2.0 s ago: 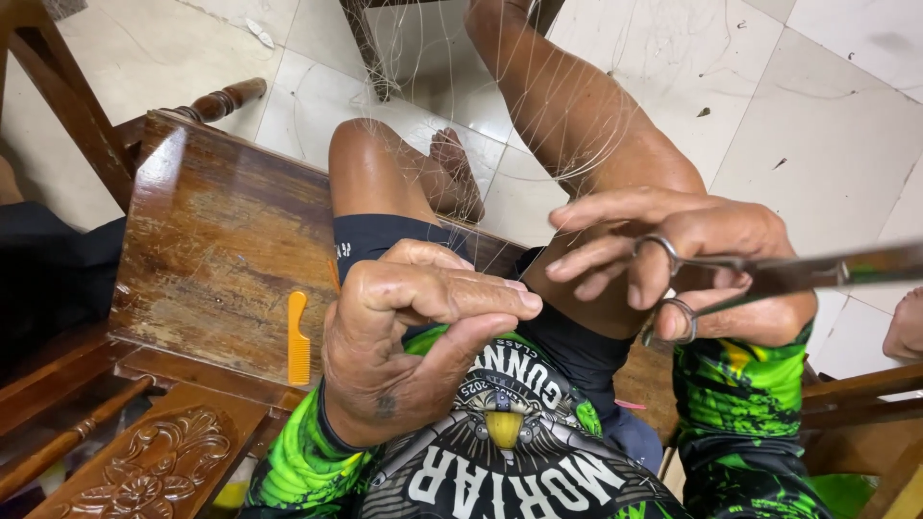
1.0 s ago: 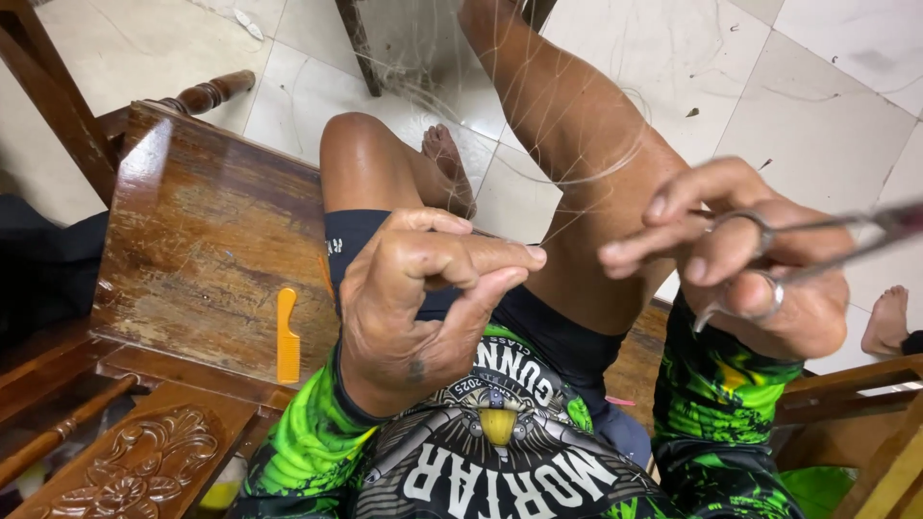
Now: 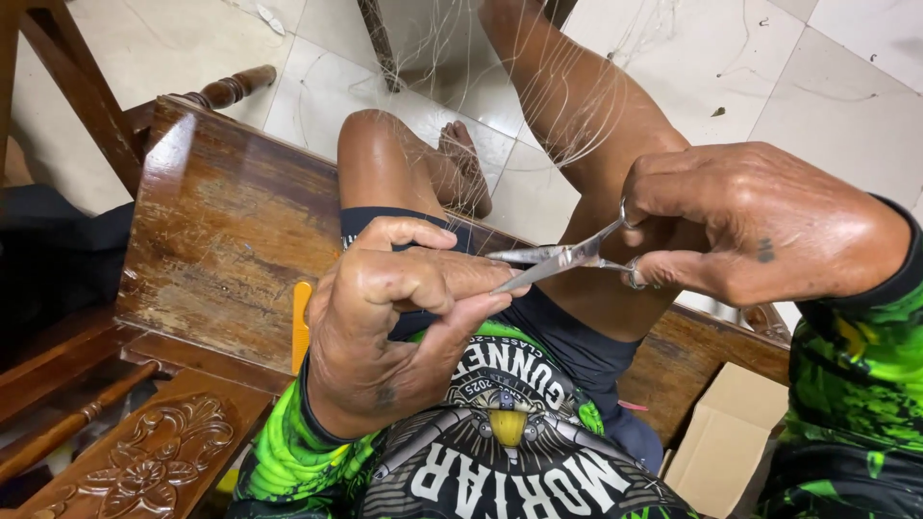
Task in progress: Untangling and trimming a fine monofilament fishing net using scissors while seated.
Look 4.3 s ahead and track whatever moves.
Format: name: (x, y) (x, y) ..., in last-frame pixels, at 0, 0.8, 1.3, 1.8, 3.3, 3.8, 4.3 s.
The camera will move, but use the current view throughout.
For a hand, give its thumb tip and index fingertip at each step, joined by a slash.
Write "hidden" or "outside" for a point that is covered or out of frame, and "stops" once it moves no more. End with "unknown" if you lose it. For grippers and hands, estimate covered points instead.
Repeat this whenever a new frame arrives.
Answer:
silver metal scissors: (574, 257) (561, 261) (557, 271) (595, 285) (569, 290) (578, 298) (554, 278)
clear monofilament fishing net: (502, 115) (502, 120) (520, 118) (521, 119) (526, 120) (516, 118) (501, 121)
left hand: (500, 285)/(431, 308) (502, 294)/(430, 316) (505, 301)/(428, 315) (494, 296)/(434, 331) (491, 301)/(439, 343) (495, 305)/(429, 346) (503, 326)/(436, 349)
right hand: (635, 270)/(649, 248) (639, 281)/(645, 265) (633, 272)/(643, 269) (676, 302)/(677, 283) (631, 288)/(671, 293) (639, 325)/(646, 300) (616, 311)/(625, 289)

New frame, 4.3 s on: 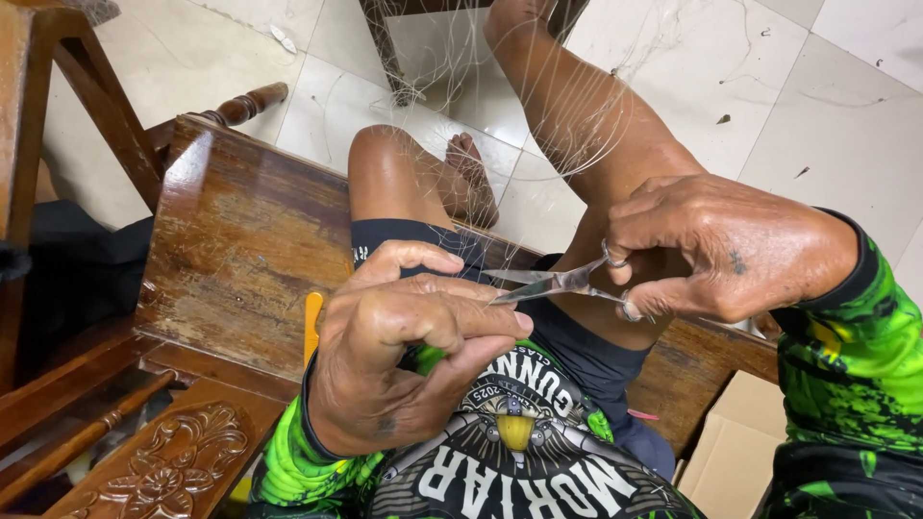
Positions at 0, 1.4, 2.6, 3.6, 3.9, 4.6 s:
silver metal scissors: (560, 283) (786, 262) (796, 144) (867, 408) (882, 401) (867, 396)
clear monofilament fishing net: (505, 130) (486, 153) (508, 106) (580, 217) (564, 219) (602, 210)
left hand: (509, 325)/(445, 345) (446, 358)/(399, 351) (445, 424)/(408, 392) (544, 307)/(530, 300) (512, 298)/(500, 300) (594, 318)/(613, 312)
right hand: (621, 314)/(630, 293) (667, 350)/(628, 345) (705, 242)/(664, 229) (760, 458)/(723, 442) (789, 456)/(744, 437) (770, 455)/(733, 442)

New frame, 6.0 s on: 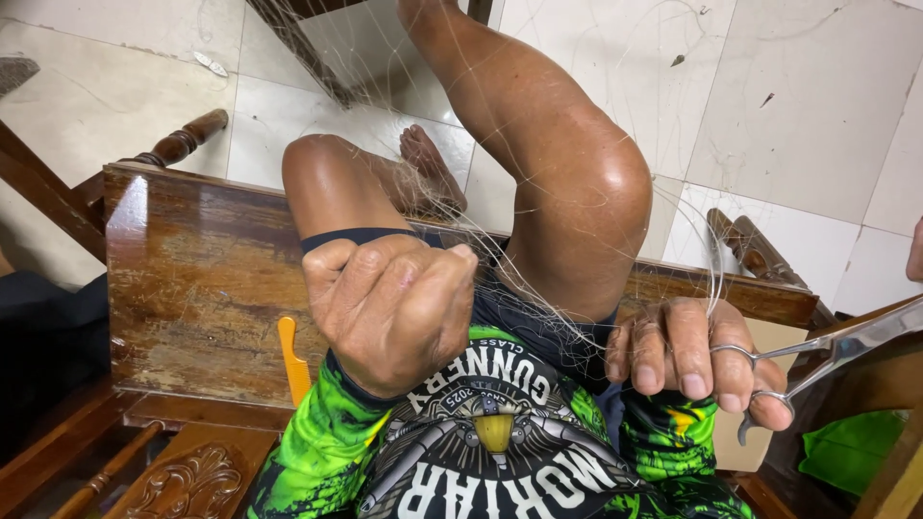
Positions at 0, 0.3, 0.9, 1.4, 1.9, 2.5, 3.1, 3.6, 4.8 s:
silver metal scissors: (854, 340) (848, 335) (838, 339) (808, 337) (796, 345) (794, 345) (799, 344) (794, 348) (780, 355)
clear monofilament fishing net: (512, 195) (501, 196) (499, 190) (518, 187) (521, 185) (538, 167) (525, 171) (537, 175) (536, 163)
left hand: (458, 243)/(462, 258) (463, 239)/(482, 237) (462, 258)/(481, 237) (488, 278)/(504, 267) (490, 299)/(497, 243) (530, 237)/(538, 158) (539, 228)/(545, 229) (519, 251)/(522, 226) (550, 208)/(560, 190)
right hand: (782, 424)/(733, 411) (795, 418)/(741, 407) (775, 427)/(722, 415) (730, 421)/(689, 415) (717, 425)/(677, 424) (724, 431)/(678, 423) (723, 428)/(680, 425) (723, 432)/(678, 427) (712, 439)/(669, 433)

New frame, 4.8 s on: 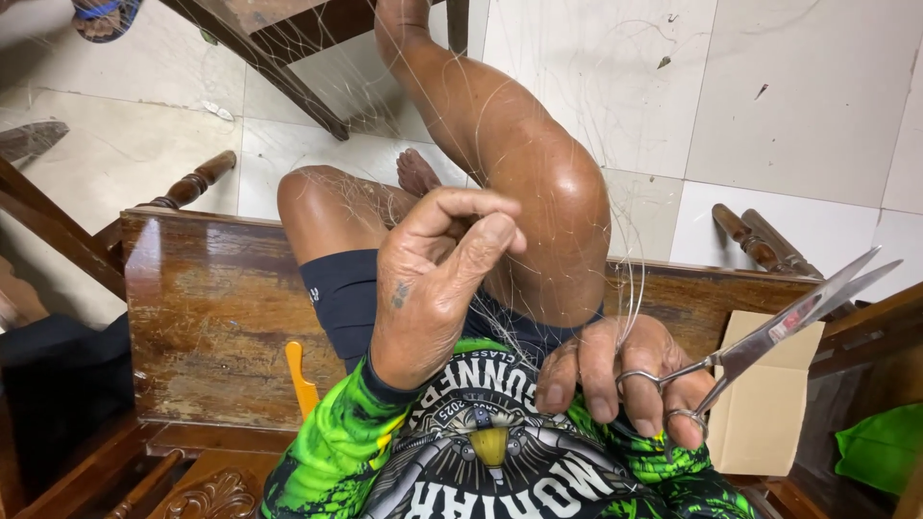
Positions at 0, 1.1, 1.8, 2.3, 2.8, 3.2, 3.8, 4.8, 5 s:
silver metal scissors: (750, 349) (773, 333) (765, 326) (763, 330) (754, 332) (761, 331) (767, 337) (769, 320) (769, 325)
clear monofilament fishing net: (490, 180) (488, 198) (478, 191) (476, 190) (474, 188) (476, 192) (487, 187) (485, 202) (490, 199)
left hand: (500, 222)/(513, 204) (334, 213)/(405, 125) (420, 268)/(416, 171) (419, 235)/(422, 198) (481, 237)/(344, 128) (462, 246)/(426, 213) (514, 244)/(523, 216) (483, 254)/(493, 267) (475, 258)/(485, 269)
right hand: (690, 438)/(648, 434) (714, 427)/(671, 430) (701, 419)/(661, 421) (701, 425)/(659, 425) (691, 422)/(653, 425) (700, 422)/(658, 422) (704, 429)/(662, 430) (702, 410)/(659, 409) (701, 415)/(659, 413)

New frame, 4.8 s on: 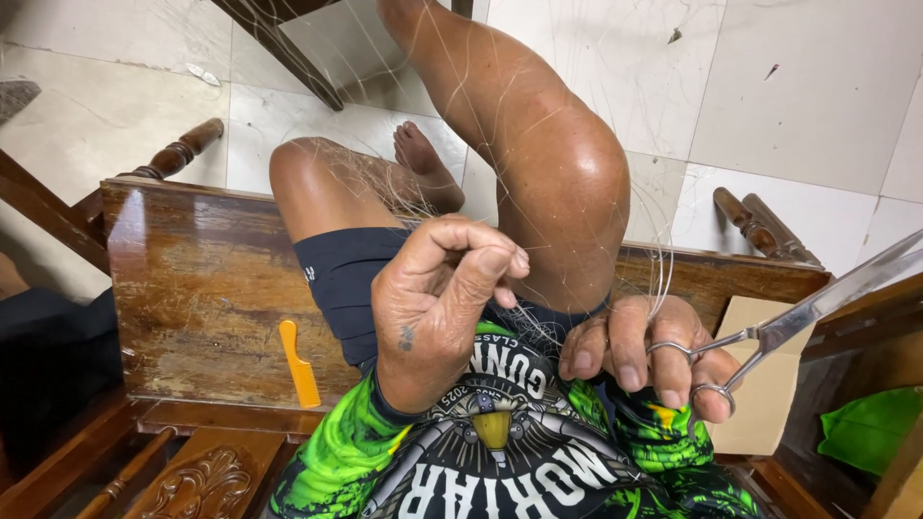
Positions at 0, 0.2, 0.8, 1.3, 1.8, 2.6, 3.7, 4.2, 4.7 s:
silver metal scissors: (793, 321) (793, 325) (771, 335) (732, 327) (730, 331) (700, 367) (541, 277) (539, 269) (528, 271)
clear monofilament fishing net: (498, 187) (503, 184) (496, 187) (477, 192) (473, 197) (421, 159) (400, 150) stops
left hand: (497, 246)/(506, 259) (487, 249)/(497, 261) (420, 255)/(427, 252) (386, 258)/(402, 255) (399, 272)/(417, 272) (412, 289)/(434, 287) (406, 292)/(424, 293) (421, 290)/(437, 291) (417, 291)/(434, 286)
right hand: (715, 410)/(671, 409) (714, 415)/(671, 413) (680, 415)/(644, 408) (662, 407)/(642, 408) (644, 408)/(620, 403) (604, 397)/(603, 388) (608, 305)/(615, 288) (619, 297)/(617, 283) (617, 285)/(625, 273)

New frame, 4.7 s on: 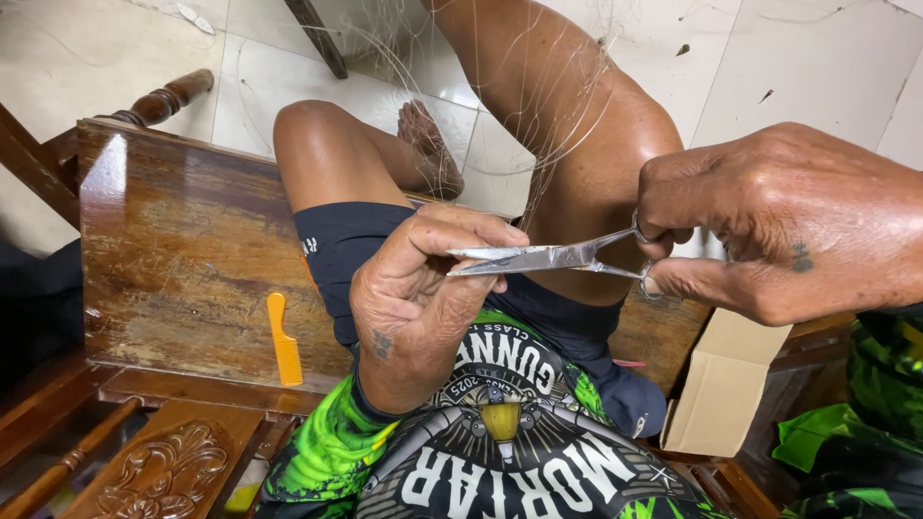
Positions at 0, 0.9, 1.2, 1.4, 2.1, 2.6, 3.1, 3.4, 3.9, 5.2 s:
silver metal scissors: (565, 257) (709, 231) (816, 172) (893, 228) (870, 303) (832, 299) (781, 306) (793, 317) (788, 333) (754, 367)
clear monofilament fishing net: (493, 108) (519, 88) (521, 109) (549, 135) (529, 152) (521, 161) (494, 143) (497, 128) (507, 130) (431, 134)
left hand: (485, 262)/(497, 259) (498, 266)/(508, 265) (519, 272)/(529, 275) (522, 234)/(535, 247) (404, 200)/(434, 167) (391, 218)/(439, 129) (390, 214)/(403, 234) (431, 235)/(419, 212) (442, 209)/(454, 225) (345, 226)/(364, 253)
right hand: (660, 278)/(667, 267) (675, 318)/(662, 314) (723, 295)/(686, 294) (775, 322)/(724, 321) (768, 398)/(718, 374) (740, 396)/(691, 372) (706, 393)/(665, 369) (718, 401)/(674, 375) (701, 403)/(671, 389) (682, 410)/(654, 398)

